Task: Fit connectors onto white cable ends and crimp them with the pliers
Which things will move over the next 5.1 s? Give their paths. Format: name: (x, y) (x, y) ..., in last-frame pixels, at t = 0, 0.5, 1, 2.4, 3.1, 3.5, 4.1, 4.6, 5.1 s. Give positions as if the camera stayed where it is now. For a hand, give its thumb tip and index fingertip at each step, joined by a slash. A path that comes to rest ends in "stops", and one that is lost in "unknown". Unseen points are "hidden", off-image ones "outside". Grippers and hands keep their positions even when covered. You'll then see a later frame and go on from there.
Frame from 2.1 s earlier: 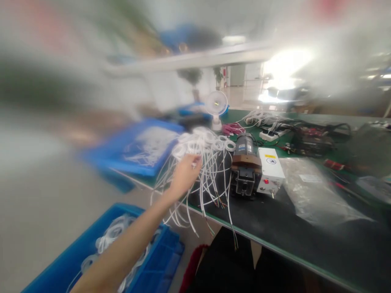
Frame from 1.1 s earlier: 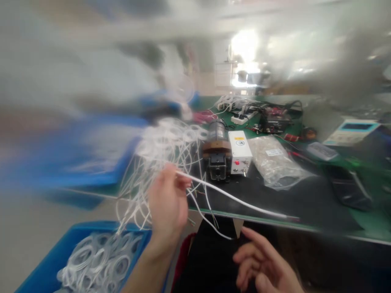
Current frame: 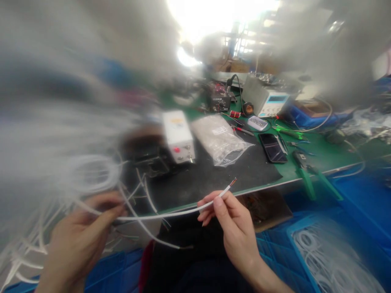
coiled white cable: (93, 174) (109, 188) (104, 192) stops
right hand: (216, 197)/(204, 202) (195, 220)/(186, 231) (194, 241)/(177, 241) (210, 224)/(208, 222) (206, 218)/(206, 226) (206, 215)/(208, 224) (209, 221)/(205, 215) (209, 223)/(199, 218) (204, 222)/(201, 225)

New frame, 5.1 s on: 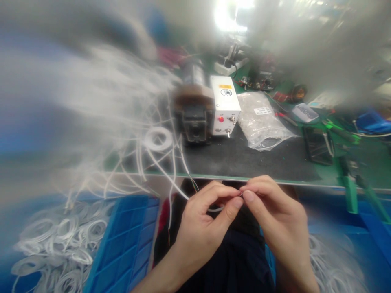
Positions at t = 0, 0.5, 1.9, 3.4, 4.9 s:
left hand: (238, 199)/(243, 198) (239, 201)/(245, 201) (233, 194)/(235, 198) (239, 201)/(246, 198) (239, 204)/(244, 202)
right hand: (244, 194)/(243, 195) (248, 195)/(247, 200) (247, 193)/(248, 205) (250, 202)/(244, 195) (246, 197)/(246, 197)

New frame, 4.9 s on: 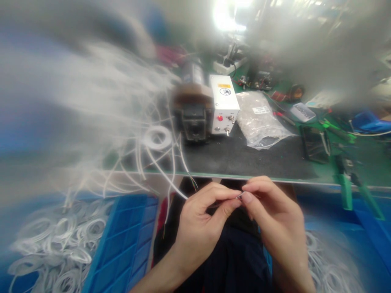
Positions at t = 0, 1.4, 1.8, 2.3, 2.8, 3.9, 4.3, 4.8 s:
left hand: (237, 201)/(242, 199) (237, 199)/(239, 197) (237, 199)/(240, 197) (235, 200)/(240, 196) (235, 200)/(240, 196) (230, 194)/(234, 193) stops
right hand: (244, 194)/(244, 194) (243, 193)/(244, 192) (244, 197)/(243, 197) (242, 196)/(242, 199) (244, 196)/(244, 198) (238, 196)/(239, 194) (239, 194)/(239, 199) (237, 196)/(236, 203)

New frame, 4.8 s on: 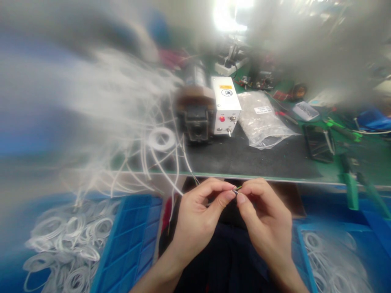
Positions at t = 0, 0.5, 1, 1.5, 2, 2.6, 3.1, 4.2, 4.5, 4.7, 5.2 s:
left hand: (233, 193)/(236, 193) (232, 189)/(233, 191) (229, 189)/(231, 192) (229, 189)/(231, 192) (224, 185)/(227, 190) (230, 193)/(234, 198) (234, 198)/(236, 204) (228, 193)/(230, 195) (230, 196)/(233, 200) stops
right hand: (240, 195)/(239, 202) (235, 199)/(233, 203) (234, 198)/(231, 203) (233, 196)/(232, 203) (242, 191)/(242, 193) (238, 189)/(239, 196) (238, 194)/(242, 202) (236, 195)/(237, 204) (238, 195)/(239, 203) (239, 196)/(240, 205) (237, 196)/(238, 201)

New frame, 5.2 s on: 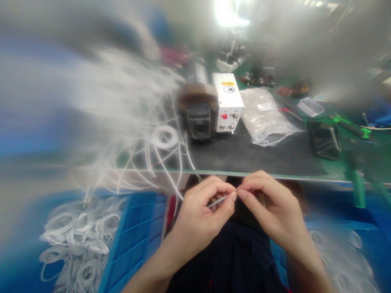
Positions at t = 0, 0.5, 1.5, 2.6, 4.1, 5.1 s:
left hand: (232, 194)/(235, 198) (232, 194)/(235, 199) (232, 190)/(234, 194) (231, 188)/(233, 193) (231, 191)/(236, 195) (238, 185)/(242, 192)
right hand: (240, 193)/(240, 198) (239, 188)/(240, 198) (234, 191)/(236, 193) (237, 182)/(237, 191) (238, 183)/(238, 191) (244, 182)/(243, 191)

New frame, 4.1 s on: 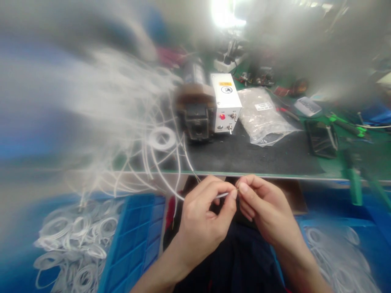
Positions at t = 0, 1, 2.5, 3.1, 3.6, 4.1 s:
coiled white cable: (162, 138) (165, 138) (173, 138) (178, 137) (186, 136) (215, 148)
left hand: (230, 192)/(235, 196) (237, 186)/(241, 192) (251, 180)/(254, 183) (263, 180)/(264, 185) (276, 177)/(277, 182) (333, 172)/(330, 176)
right hand: (237, 184)/(237, 192) (243, 182)/(242, 191) (259, 177)/(259, 185) (270, 177)/(266, 184) (341, 181)/(372, 176) (342, 186)/(359, 184)

